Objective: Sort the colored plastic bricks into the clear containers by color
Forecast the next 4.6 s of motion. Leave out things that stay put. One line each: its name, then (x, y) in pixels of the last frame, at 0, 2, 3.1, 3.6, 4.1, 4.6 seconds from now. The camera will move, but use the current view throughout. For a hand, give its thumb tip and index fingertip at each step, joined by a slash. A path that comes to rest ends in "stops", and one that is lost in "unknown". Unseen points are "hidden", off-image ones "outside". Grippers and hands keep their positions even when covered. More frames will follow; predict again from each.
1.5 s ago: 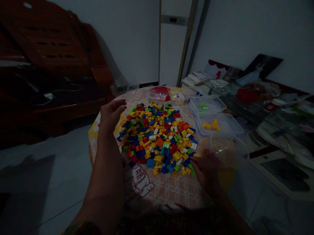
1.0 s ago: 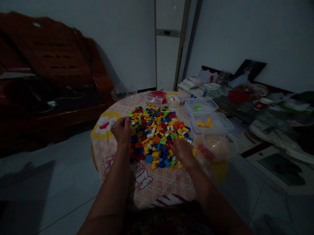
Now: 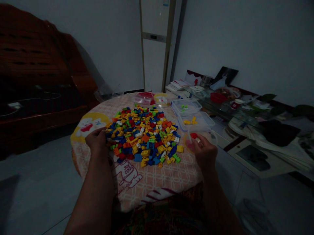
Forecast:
red plastic brick: (194, 136) (204, 141) stops
red plastic brick: hidden (170, 139) (202, 134) hidden hidden hidden
red plastic brick: hidden hidden hidden hidden (159, 145) (199, 134)
right hand: (193, 139)/(194, 135) (172, 142)/(170, 139) (202, 135)/(203, 130) (159, 148)/(158, 143) (159, 148)/(158, 147) (204, 131)/(201, 129)

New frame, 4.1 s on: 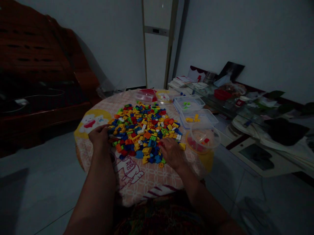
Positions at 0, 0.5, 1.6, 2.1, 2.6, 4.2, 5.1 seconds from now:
red plastic brick: (160, 143) (201, 132) hidden hidden hidden hidden hidden
right hand: (161, 146)/(159, 144) (207, 129)/(204, 127) (198, 129)/(194, 128) (202, 140)/(199, 138) (198, 141)/(199, 143) (165, 147)/(161, 144) (134, 156)/(132, 153)

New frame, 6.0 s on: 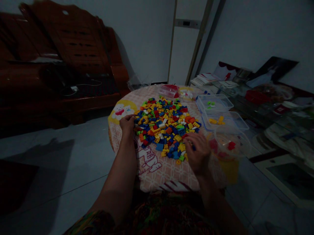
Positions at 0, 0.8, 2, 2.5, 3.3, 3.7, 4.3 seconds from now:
small red plastic brick: hidden hidden (192, 137) (220, 132) (220, 138) stops
right hand: (187, 141)/(183, 141) (172, 144)/(171, 146) (192, 137)/(191, 136) (218, 134)/(217, 130) (173, 139)/(171, 136) (180, 140)/(178, 141) (145, 142)/(143, 140)

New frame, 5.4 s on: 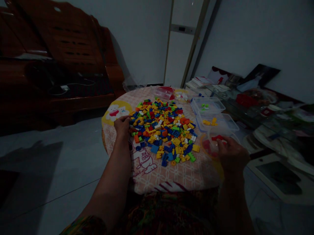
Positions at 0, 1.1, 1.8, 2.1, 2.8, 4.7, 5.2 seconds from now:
red plastic brick: hidden hidden (142, 137) (148, 143) (165, 137) hidden hidden
right hand: (219, 139)/(221, 138) (142, 135)/(141, 135) (144, 140)/(142, 140) (149, 145)/(147, 144) (167, 134)/(166, 133) (177, 142)/(175, 142) (169, 146)/(170, 145)

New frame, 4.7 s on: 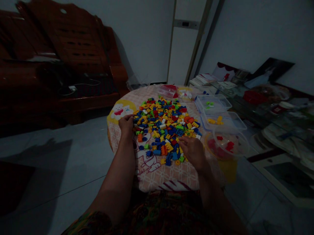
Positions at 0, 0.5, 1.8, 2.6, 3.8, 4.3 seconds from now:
right hand: (181, 141)/(179, 140) (173, 145)/(174, 144) (145, 130)/(145, 132) (149, 131)/(148, 130) (189, 142)/(187, 137) (186, 144)/(185, 137)

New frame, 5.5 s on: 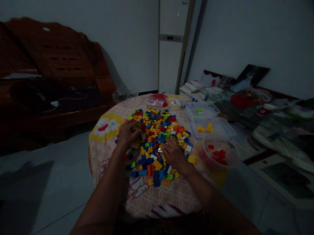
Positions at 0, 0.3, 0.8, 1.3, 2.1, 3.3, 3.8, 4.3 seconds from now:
left hand: (140, 130)/(139, 123) (142, 124)/(143, 120) (154, 131)/(156, 130) (165, 128)/(168, 126) (163, 127)/(165, 122) (183, 121)/(185, 115) (170, 132)/(171, 131) (168, 130)/(169, 129)
right hand: (163, 149)/(159, 145) (172, 150)/(168, 151) (177, 148)/(175, 153) (176, 149)/(175, 156) (179, 151)/(180, 160) stops

